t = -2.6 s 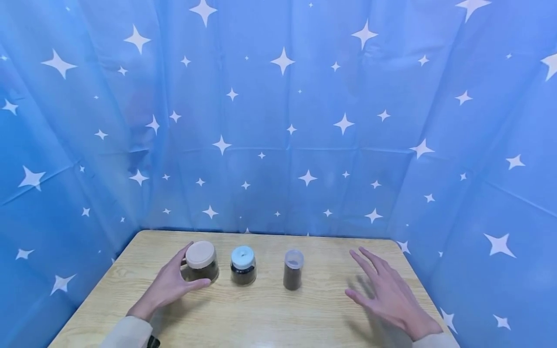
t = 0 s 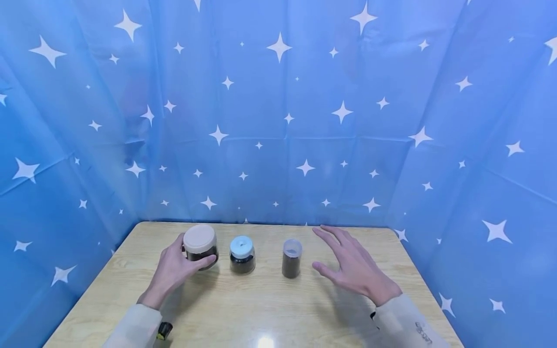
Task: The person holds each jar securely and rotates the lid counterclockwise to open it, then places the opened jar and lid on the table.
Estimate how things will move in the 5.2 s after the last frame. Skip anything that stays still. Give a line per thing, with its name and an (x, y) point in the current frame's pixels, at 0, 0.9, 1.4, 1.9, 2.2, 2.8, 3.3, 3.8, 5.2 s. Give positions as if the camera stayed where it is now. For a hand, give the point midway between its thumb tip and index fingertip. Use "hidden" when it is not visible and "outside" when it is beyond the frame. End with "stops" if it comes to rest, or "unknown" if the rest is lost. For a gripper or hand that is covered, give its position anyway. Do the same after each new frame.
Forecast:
jar with beige lid: (201, 245) (221, 244) (235, 247) (245, 251) (251, 254) (259, 255) (262, 259) (265, 260) (270, 265)
left hand: (211, 245) (234, 246) (249, 249) (259, 256) (266, 257) (272, 260) (277, 265) (279, 266) (284, 264)
right hand: (320, 246) (310, 243) (302, 243) (292, 243) (289, 242) (283, 245) (277, 251) (273, 256) (264, 263)

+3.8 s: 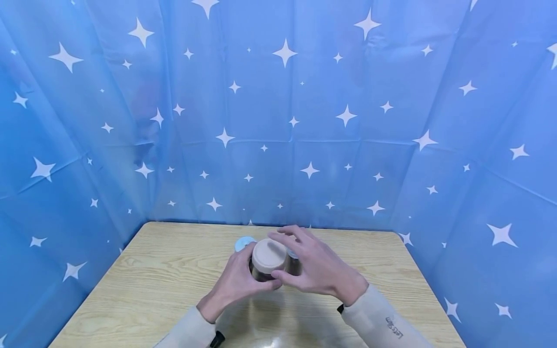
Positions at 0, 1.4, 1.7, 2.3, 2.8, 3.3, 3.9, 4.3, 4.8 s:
jar with beige lid: (269, 260) (274, 265) (274, 265) (275, 265) (277, 265) (277, 266) stops
left hand: (283, 266) (287, 264) (288, 265) (289, 265) (290, 267) (290, 270) stops
right hand: (277, 256) (269, 262) (270, 262) (271, 262) (273, 262) (274, 264) (276, 267) stops

